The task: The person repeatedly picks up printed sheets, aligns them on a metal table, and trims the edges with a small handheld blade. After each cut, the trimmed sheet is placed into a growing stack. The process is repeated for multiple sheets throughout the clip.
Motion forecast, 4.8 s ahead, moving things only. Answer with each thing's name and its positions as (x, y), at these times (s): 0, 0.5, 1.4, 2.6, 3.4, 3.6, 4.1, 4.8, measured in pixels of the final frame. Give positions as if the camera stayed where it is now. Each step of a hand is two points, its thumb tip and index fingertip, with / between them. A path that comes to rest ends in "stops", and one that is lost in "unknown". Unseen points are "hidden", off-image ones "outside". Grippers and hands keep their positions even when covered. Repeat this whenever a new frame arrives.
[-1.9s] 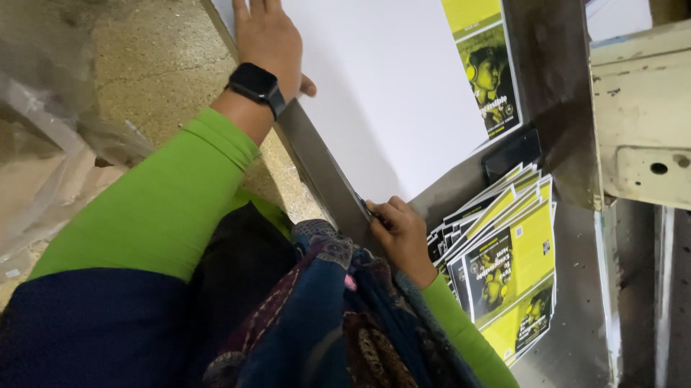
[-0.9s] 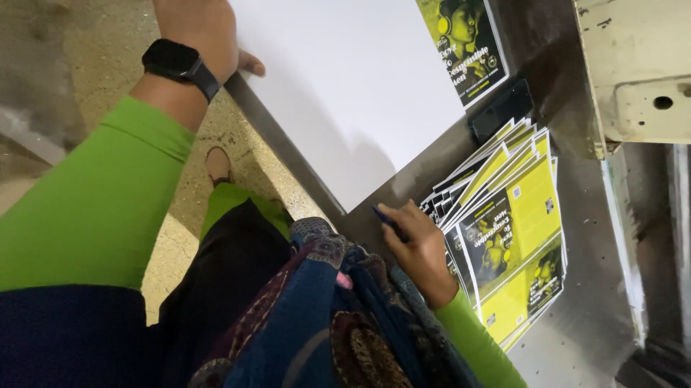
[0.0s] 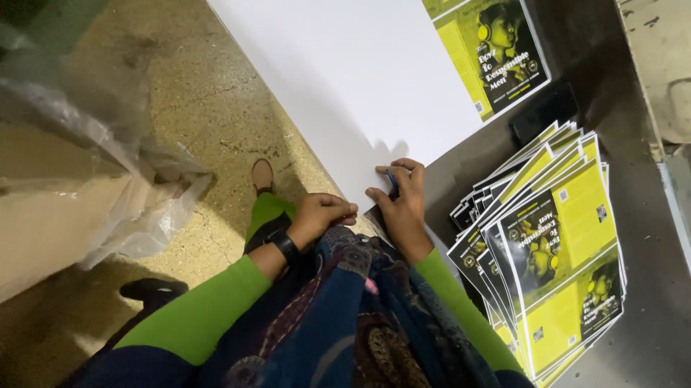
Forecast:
yellow and black printed sheet with white back: (345, 65) (352, 64) (362, 73) (359, 70) (364, 60) stops
left hand: (355, 206)/(351, 206) (293, 115)/(291, 116) outside (196, 13)/(198, 20) (214, 3)/(213, 3) outside (218, 12)/(217, 11) (214, 11)/(214, 11)

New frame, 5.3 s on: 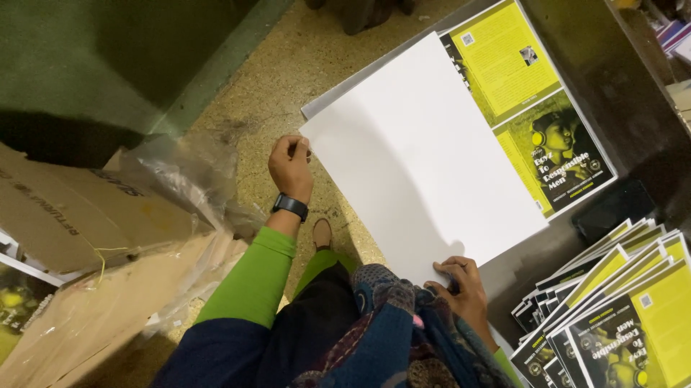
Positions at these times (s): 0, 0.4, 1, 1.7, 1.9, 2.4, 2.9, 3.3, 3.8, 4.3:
yellow and black printed sheet with white back: (423, 165) (417, 168) (413, 167) (411, 168) stops
left hand: (303, 141)/(305, 141) (298, 141)/(300, 146) (293, 150)/(296, 149) (273, 151)/(275, 146) (290, 157)/(289, 152) (301, 157)/(301, 155) (267, 151)/(267, 147) (303, 164)/(305, 163) (276, 157)/(278, 154) (305, 169)/(306, 169)

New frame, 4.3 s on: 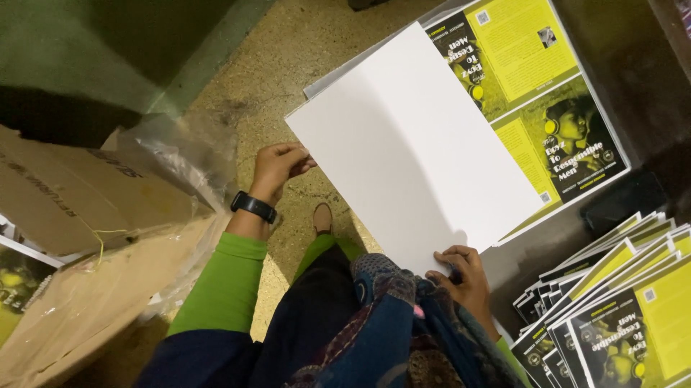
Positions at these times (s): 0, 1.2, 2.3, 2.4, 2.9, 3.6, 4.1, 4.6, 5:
blue handheld blade: (453, 273) (452, 273) (489, 274) (486, 260) (462, 221) (423, 200) (366, 146) (350, 139) (353, 148)
yellow and black printed sheet with white back: (413, 153) (411, 154) (387, 85) (435, 91) (424, 110) (460, 128) (445, 120) (441, 111) (434, 108)
left hand: (308, 153)/(309, 154) (298, 145)/(290, 138) (276, 158)/(269, 150) (317, 176)/(309, 170) (410, 223)/(400, 218) (367, 199)/(364, 194) (353, 115)/(315, 51) (353, 116)/(329, 58) (351, 116)/(340, 68)
right hand: (428, 275)/(436, 255) (427, 276)/(434, 256) (470, 264)/(478, 245) (467, 253)/(477, 231) (457, 226)/(457, 218) (419, 203)/(418, 178) (368, 154)/(368, 134) (349, 144)/(343, 132) (352, 152)/(349, 144)

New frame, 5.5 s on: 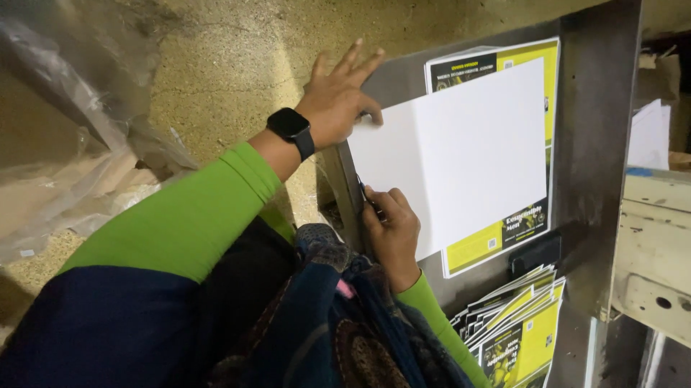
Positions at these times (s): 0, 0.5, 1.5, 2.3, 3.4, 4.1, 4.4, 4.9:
blue handheld blade: (369, 200) (380, 232) (395, 288) (397, 278) (384, 283) (387, 288) (393, 283) (436, 299)
yellow and black printed sheet with white back: (456, 160) (456, 162) (452, 168) (443, 180) (443, 182) (445, 182) (447, 185) (502, 215)
left hand: (344, 113)/(378, 127) (365, 155)/(371, 125) (356, 138)/(365, 124) (337, 169)/(351, 142) (333, 177)/(328, 175) (245, 130)/(223, 84) (290, 174)/(301, 157) (373, 237)/(387, 223)
right hand: (367, 204)/(365, 194) (374, 233)/(375, 227) (391, 289)/(391, 282) (398, 284)/(398, 269) (383, 288)/(381, 275) (384, 293)/(384, 277) (389, 288)/(389, 273) (436, 318)/(446, 299)

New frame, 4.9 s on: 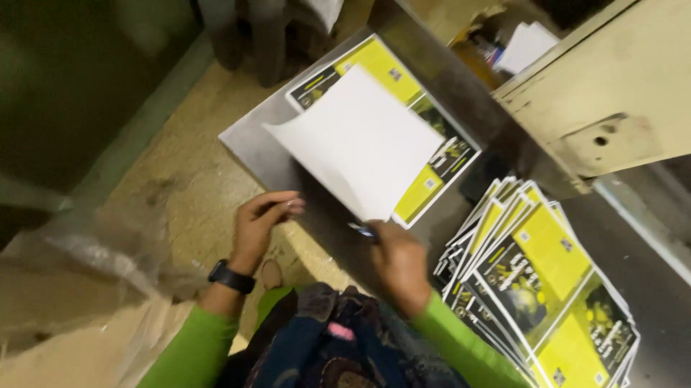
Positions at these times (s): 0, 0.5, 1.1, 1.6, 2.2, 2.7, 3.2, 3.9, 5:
blue handheld blade: (364, 230) (668, 264) (615, 340) (621, 362) (625, 352) (584, 234) (396, 204) (313, 197) (327, 216)
yellow and black printed sheet with white back: (358, 140) (521, 117) (521, 221) (553, 270) (557, 262) (466, 110) (337, 123) (333, 114) (329, 115)
left hand: (286, 206)/(290, 192) (280, 197)/(276, 177) (313, 196)/(312, 187) (486, 208)/(464, 161) (492, 152)/(488, 140) (318, 111)/(335, 126) (320, 210)/(324, 211) (296, 174)/(286, 144) (297, 174)/(287, 147)
right hand: (376, 245)/(370, 224) (624, 249)/(636, 245) (593, 322)/(600, 322) (588, 346)/(597, 345) (588, 336)/(596, 337) (553, 217)/(559, 214) (393, 210)/(390, 201) (312, 199)/(302, 188) (325, 218)/(320, 211)

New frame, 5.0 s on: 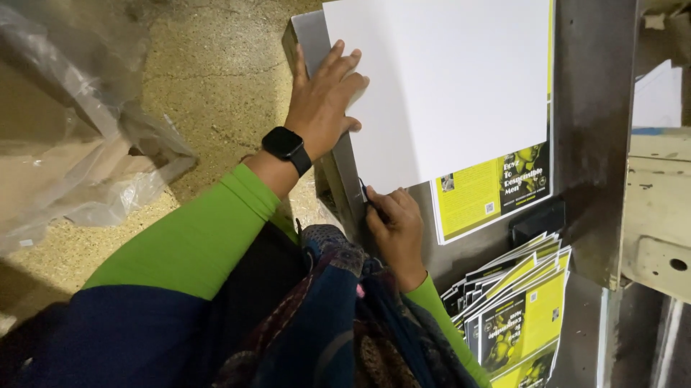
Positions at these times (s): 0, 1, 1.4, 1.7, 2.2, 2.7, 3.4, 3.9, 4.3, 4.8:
blue handheld blade: (373, 204) (376, 212) (376, 220) (374, 224) (362, 248) (409, 265) (571, 324) outside outside outside
yellow and black printed sheet with white back: (445, 78) (431, 97) (429, 98) (431, 98) (417, 126) (410, 126) (468, 285) (574, 349) (517, 362) (535, 378)
yellow and black printed sheet: (491, 178) (491, 178) (491, 178) (491, 178) (491, 178) (491, 178) (491, 178) (491, 178) (491, 178) (554, 161)
left hand: (358, 127)/(365, 86) (332, 166)/(317, 133) (357, 216)/(352, 214) (345, 190)/(341, 186) (269, 145)/(260, 139) (304, 176)/(306, 157) outside/(432, 382) (477, 263)/(468, 254) (424, 200)/(464, 174) (433, 171)/(464, 181)
right hand: (370, 205)/(368, 194) (376, 217)/(374, 208) (376, 224)/(373, 218) (374, 230)/(372, 222) (364, 254)/(362, 243) (400, 262)/(401, 255) (549, 312)/(557, 317) outside outside outside

